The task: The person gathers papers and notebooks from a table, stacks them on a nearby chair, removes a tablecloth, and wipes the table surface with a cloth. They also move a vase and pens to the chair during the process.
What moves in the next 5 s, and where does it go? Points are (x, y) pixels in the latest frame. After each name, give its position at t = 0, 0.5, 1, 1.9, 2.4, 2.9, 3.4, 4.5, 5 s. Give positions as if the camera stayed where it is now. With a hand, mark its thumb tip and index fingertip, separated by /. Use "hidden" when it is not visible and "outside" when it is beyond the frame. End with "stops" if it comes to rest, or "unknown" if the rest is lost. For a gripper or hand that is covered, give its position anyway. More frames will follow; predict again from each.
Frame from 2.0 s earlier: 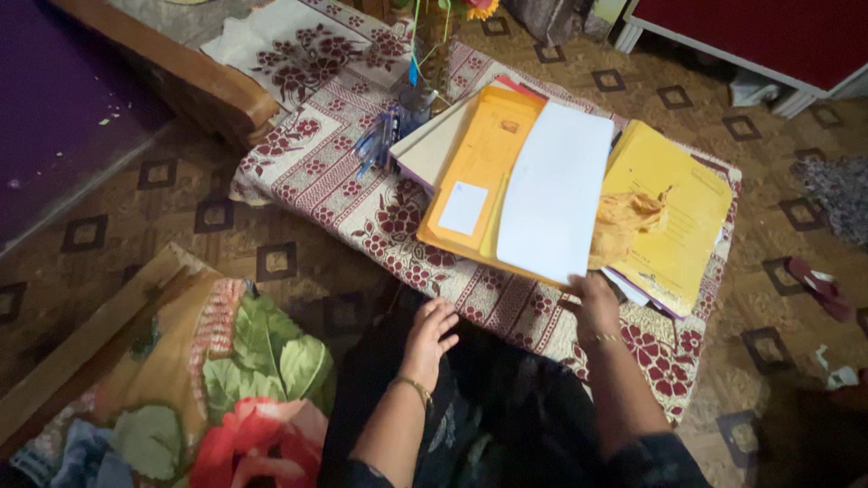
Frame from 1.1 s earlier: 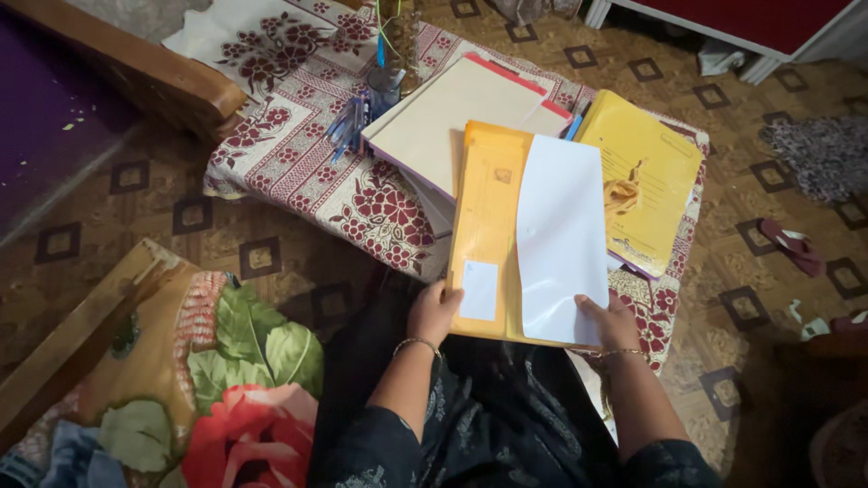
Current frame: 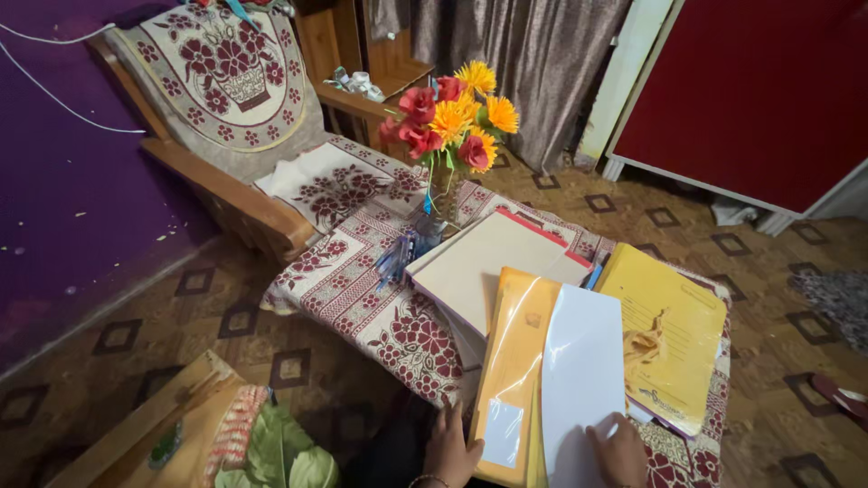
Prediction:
orange plastic folder with white flap: (549, 384) (550, 396) (552, 388) (550, 401) (554, 387) (480, 331) (272, 381) outside outside
left hand: (481, 444)/(455, 402) (471, 367)/(441, 328) (481, 367)/(457, 342) (503, 384)/(489, 367) (495, 387)/(491, 383) (410, 352)/(410, 357) (183, 451)/(187, 447) (357, 415)/(322, 398) (424, 370)/(405, 360)
right hand: (585, 423)/(612, 411) (584, 384)/(619, 352) (596, 397)/(631, 387) (607, 416)/(626, 420) (610, 413)/(611, 424) (545, 357)/(543, 358) (322, 406)/(314, 373) (485, 326)/(480, 299) (470, 339)/(470, 298)

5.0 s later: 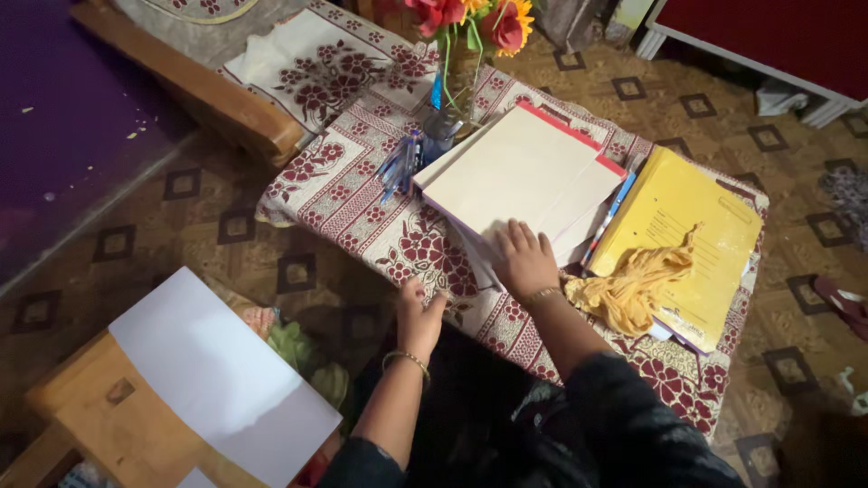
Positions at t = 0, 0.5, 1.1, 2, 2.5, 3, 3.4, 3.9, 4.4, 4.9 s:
cream notepad with red binding: (518, 179) (517, 186) (519, 243) (412, 197) (223, 360) (223, 389) (183, 414) (183, 396) stops
cream notepad with red binding: hidden hidden (535, 178) (535, 178) (535, 178) (535, 178) (535, 178) (523, 202) (524, 274) (518, 249)
left hand: (442, 295)/(421, 283) (440, 285)/(417, 274) (466, 302)/(468, 297) (349, 364)/(350, 337) outside/(224, 487) outside (224, 411)/(221, 465) (457, 344)/(450, 363) (471, 318)/(472, 303) (445, 342)/(450, 315)
right hand: (492, 263)/(493, 220) (507, 254)/(511, 239) (564, 308)/(562, 294) (464, 318)/(462, 274) (301, 389)/(290, 364) (333, 377)/(336, 352) (477, 278)/(487, 227) (511, 268)/(514, 249) (560, 363)/(580, 326) (549, 348)/(550, 315)

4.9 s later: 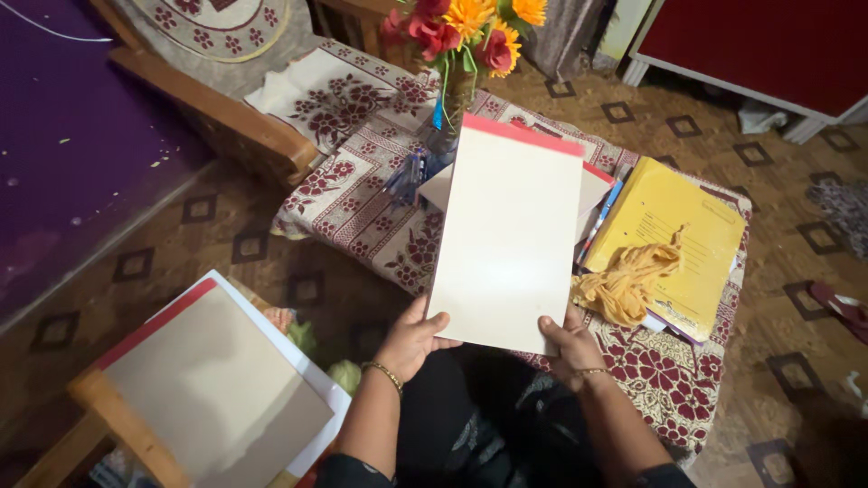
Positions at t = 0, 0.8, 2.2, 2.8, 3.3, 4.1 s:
cream notepad with red binding: (509, 233) (269, 311) (209, 379) stops
cream notepad with red binding: (437, 187) (437, 187) (487, 171) (502, 257) (504, 256) (429, 249)
left hand: (445, 313)/(450, 292) (249, 433)/(230, 402) (395, 317)/(400, 315) (450, 306)/(456, 302) (436, 329)/(443, 316) (373, 308)/(378, 296)
right hand: (540, 317)/(540, 290) (345, 356)/(342, 327) (483, 238)/(480, 222) (534, 353)/(539, 319) (539, 325)/(541, 294) (501, 324)/(502, 277)

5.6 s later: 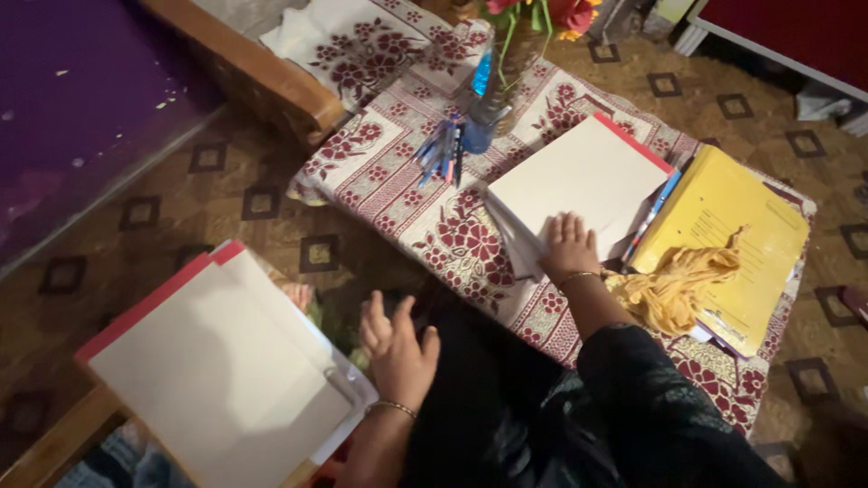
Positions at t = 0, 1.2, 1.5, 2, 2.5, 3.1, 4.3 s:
cream notepad with red binding: (580, 183) (583, 251) (645, 193) (655, 162) (532, 174) (232, 367) (214, 371)
left hand: (432, 331)/(406, 299) (524, 277)/(521, 274) (556, 271)/(555, 235) (555, 273)/(546, 191) (436, 294)/(409, 221) (215, 426)/(174, 416) (446, 342)/(416, 307)
right hand: (545, 252)/(557, 214) (621, 288)/(618, 278) (681, 273)/(688, 246) (686, 281)/(700, 240) (597, 306)/(609, 241) (316, 382)/(323, 361) (543, 250)/(559, 216)

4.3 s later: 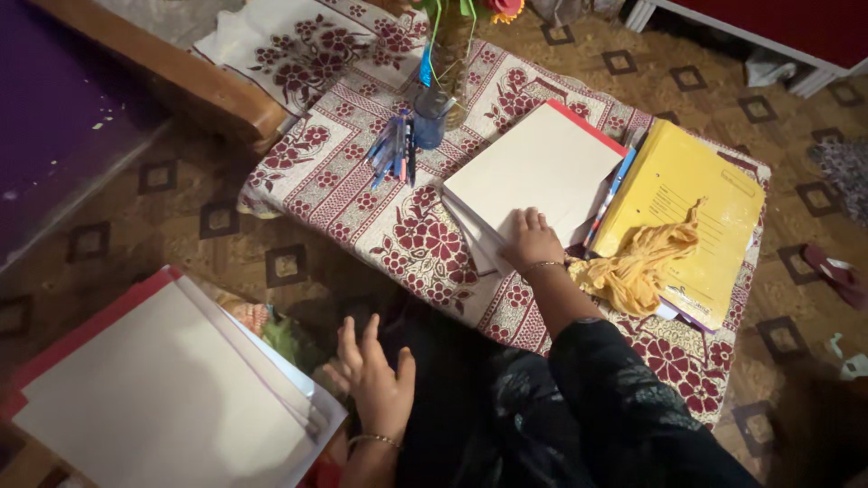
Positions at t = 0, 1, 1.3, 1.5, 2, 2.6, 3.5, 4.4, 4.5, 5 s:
cream notepad with red binding: (536, 176) (521, 254) (519, 265) (525, 250) (515, 234) (513, 271) (249, 378) (195, 378) (186, 394) (137, 421)
left hand: (407, 351)/(372, 318) (477, 292)/(450, 278) (464, 293)/(464, 287) (459, 309)/(456, 293) (440, 335)/(405, 282) (491, 401)/(483, 371) (299, 474)/(290, 417) (154, 457)/(106, 464) (168, 449)/(94, 465) (260, 405)/(207, 393)
right hand: (504, 245)/(518, 209) (559, 304)/(558, 298) (557, 298)/(558, 278) (576, 304)/(577, 278) (602, 346)/(597, 292) outside outside (358, 463)/(344, 451) (350, 461)/(336, 450) (429, 358)/(418, 338)

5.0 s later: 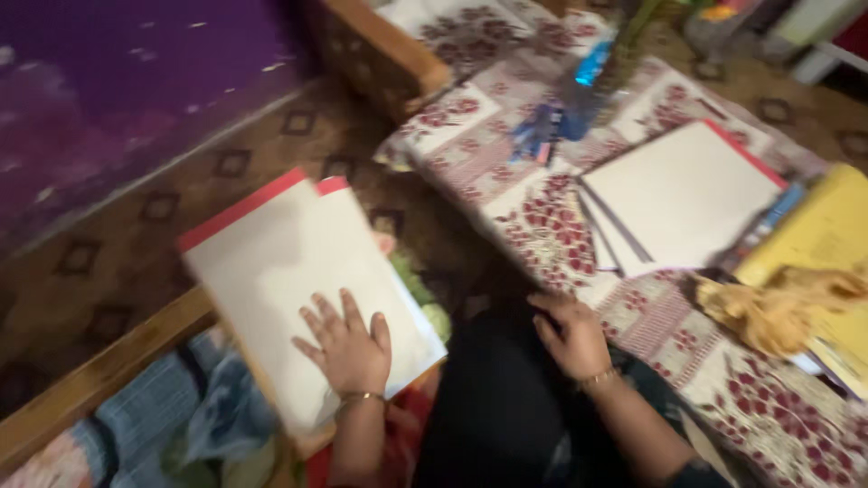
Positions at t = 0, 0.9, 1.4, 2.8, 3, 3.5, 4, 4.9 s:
cream notepad with red binding: (682, 190) (651, 200) (610, 265) (617, 160) (634, 168) (485, 210) (285, 307) (290, 291)
left hand: (377, 314)/(340, 289) (544, 319)/(531, 288) (560, 274)/(533, 250) (723, 347)/(689, 306) (628, 323)/(620, 302) (517, 330)/(499, 292) (319, 301)/(285, 282) (246, 337)/(230, 362)
right hand: (539, 320)/(533, 299) (631, 243)/(627, 246) (657, 307)/(659, 307) (663, 437)/(682, 410) (629, 465)/(673, 390) (651, 365)/(705, 320) (606, 374)/(628, 328) (584, 367)/(591, 332)

